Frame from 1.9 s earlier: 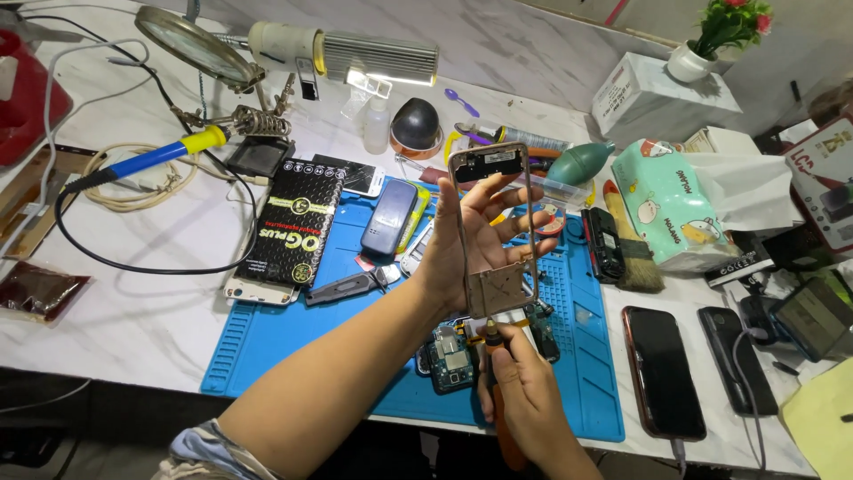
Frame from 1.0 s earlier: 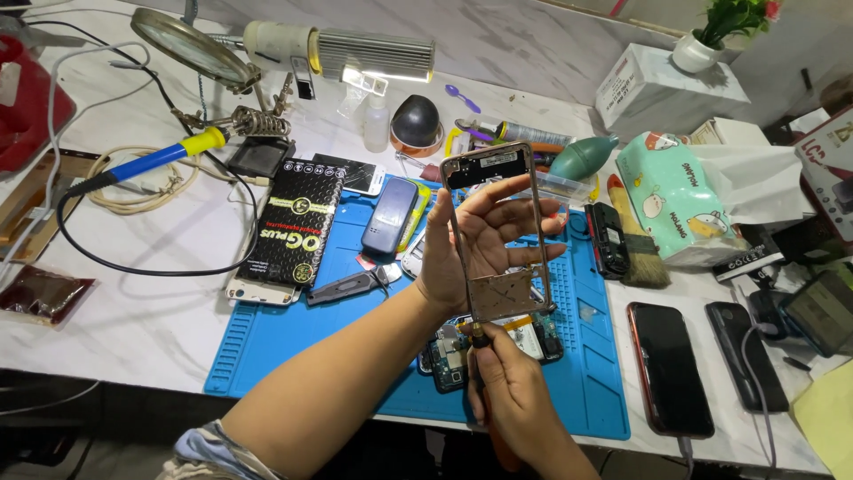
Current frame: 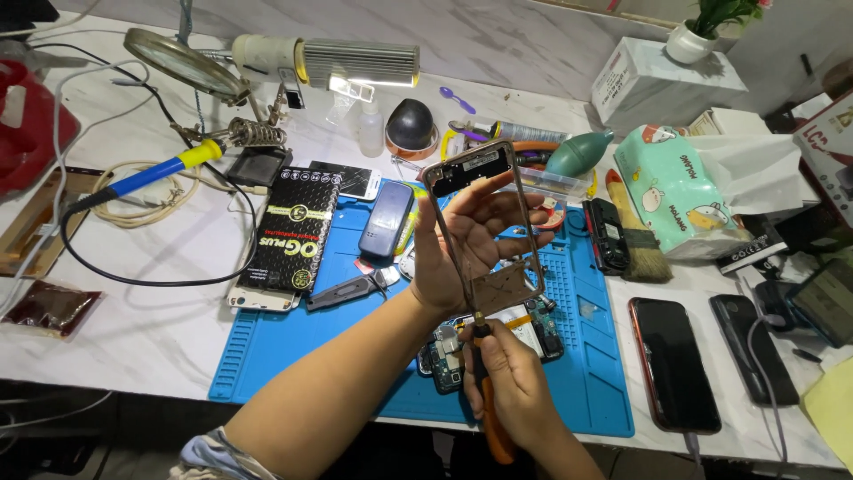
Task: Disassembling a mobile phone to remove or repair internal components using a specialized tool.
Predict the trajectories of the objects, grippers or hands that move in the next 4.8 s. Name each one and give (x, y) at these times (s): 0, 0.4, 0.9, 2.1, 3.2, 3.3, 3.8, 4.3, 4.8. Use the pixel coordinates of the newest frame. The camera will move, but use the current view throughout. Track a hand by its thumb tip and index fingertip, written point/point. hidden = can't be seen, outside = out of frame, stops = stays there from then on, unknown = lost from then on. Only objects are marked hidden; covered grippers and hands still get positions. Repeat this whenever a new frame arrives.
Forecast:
bronze phone mid-frame: (485, 229) (476, 228) (494, 234) (498, 227) (493, 233) (493, 233) (492, 234) (488, 236) (504, 238)
orange and black rotary tool: (488, 387) (476, 394) (484, 396) (493, 397) (493, 405) (491, 407) (492, 407) (497, 406) (504, 405)
left hand: (424, 199)/(515, 178) (411, 219)/(480, 175) (438, 243)/(507, 192) (456, 254)/(489, 171) (452, 264)/(478, 173) (452, 265)/(481, 179) (452, 265)/(486, 179) (445, 265)/(478, 176) (459, 268)/(491, 178)
right hand: (484, 335)/(456, 344) (475, 346)/(450, 354) (483, 348)/(455, 357) (485, 351)/(465, 371) (486, 359)/(462, 375) (487, 358)/(462, 375) (487, 358)/(465, 377) (493, 356)/(467, 376) (501, 357)/(475, 373)

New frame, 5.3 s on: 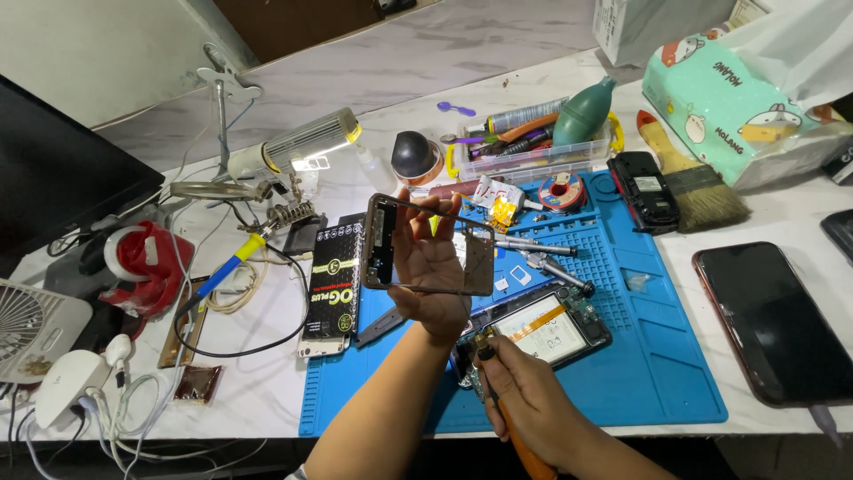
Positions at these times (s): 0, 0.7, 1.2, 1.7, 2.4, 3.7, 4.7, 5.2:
left hand: (388, 291)/(404, 196) (399, 295)/(422, 204) (394, 291)/(413, 197) (401, 289)/(416, 199) (399, 294)/(414, 200) (392, 289)/(413, 197) (405, 284)/(423, 201) (393, 289)/(414, 204)

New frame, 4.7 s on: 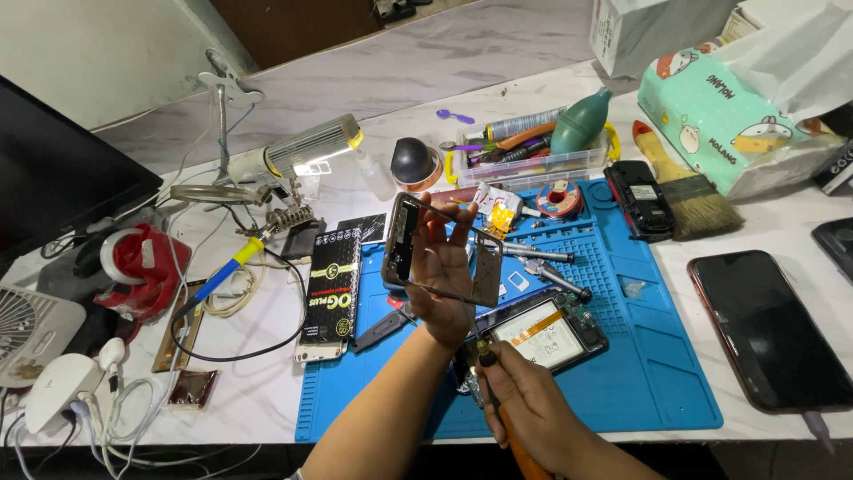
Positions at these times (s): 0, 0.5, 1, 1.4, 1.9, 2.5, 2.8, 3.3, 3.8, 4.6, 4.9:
left hand: (408, 286)/(426, 204) (396, 291)/(417, 207) (396, 291)/(422, 213) (395, 291)/(420, 202) (395, 290)/(418, 207) (389, 284)/(419, 200) (410, 279)/(428, 210) (390, 306)/(412, 208) (401, 314)/(416, 214) (404, 307)/(413, 210) (402, 307)/(414, 209)

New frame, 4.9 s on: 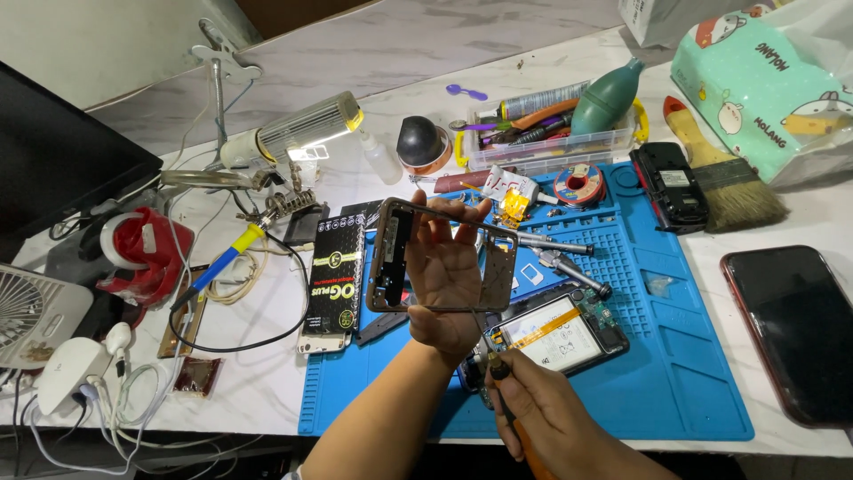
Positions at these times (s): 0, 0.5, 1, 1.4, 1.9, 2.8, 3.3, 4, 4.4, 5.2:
bronze phone mid-frame: (444, 259) (456, 257) (476, 243) (476, 264) (450, 266) (451, 263) (463, 257) (463, 257) (464, 261) (461, 270)
orange and black rotary tool: (513, 419) (519, 419) (559, 422) (580, 364) (585, 319) (593, 298) (603, 279) (592, 287) (581, 292) (574, 295)
left hand: (404, 312)/(419, 199) (423, 304)/(440, 213) (424, 198)/(456, 202) (434, 195)/(465, 212) (407, 200)/(449, 211) (410, 199)/(465, 207) (420, 195)/(478, 203) (424, 196)/(479, 207) (427, 200)/(474, 205) (429, 202)/(500, 195)
right hand: (501, 375)/(484, 394) (506, 373)/(487, 391) (573, 418)/(556, 373) (576, 356)/(580, 346) (578, 324)/(588, 281) (575, 335)/(610, 258) (587, 344)/(627, 252) (574, 355)/(617, 262) (564, 361)/(604, 269) (559, 364)/(593, 275)

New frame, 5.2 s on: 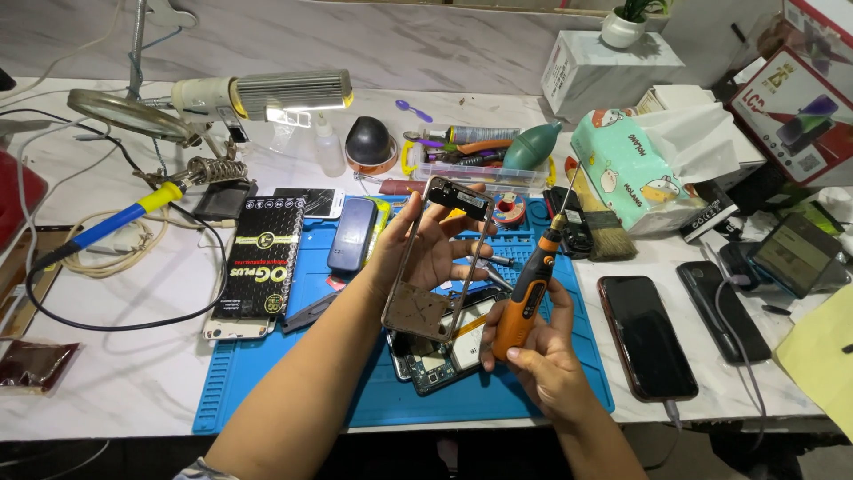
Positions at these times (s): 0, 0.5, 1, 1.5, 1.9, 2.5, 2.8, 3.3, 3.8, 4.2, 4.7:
orange and black rotary tool: (528, 291) (527, 293) (515, 309) (505, 310) (506, 316) stops
left hand: (418, 193)/(479, 200) (418, 193)/(480, 199) (431, 203)/(494, 196) (436, 210)/(493, 192) (438, 212)/(498, 196) (441, 214)/(503, 200) stops
right hand: (510, 348)/(544, 275) (509, 350)/(543, 277) (512, 333)/(525, 283) (511, 326)/(513, 275) stops

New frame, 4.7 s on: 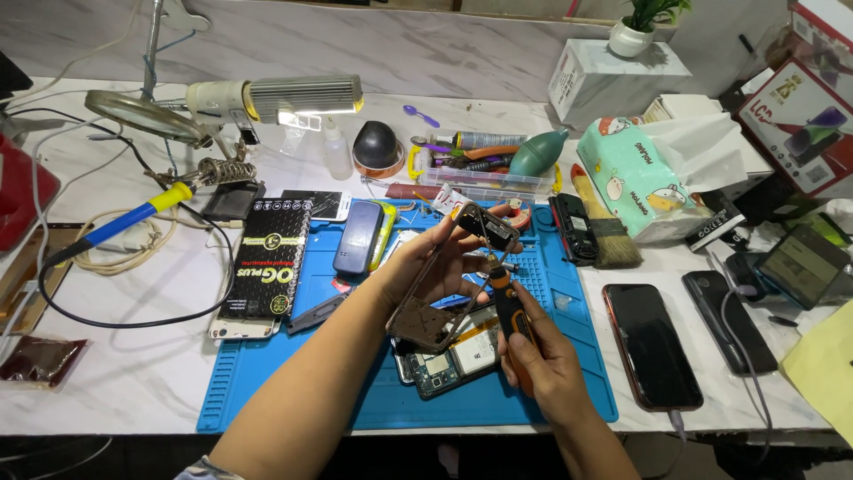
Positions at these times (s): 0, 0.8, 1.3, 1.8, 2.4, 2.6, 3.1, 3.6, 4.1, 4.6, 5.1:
left hand: (449, 219)/(511, 209) (447, 219)/(510, 210) (449, 214)/(509, 210) (439, 211)/(498, 200) (439, 212)/(498, 197) (441, 215)/(497, 203) (439, 214)/(497, 211) (447, 218)/(508, 226) stops

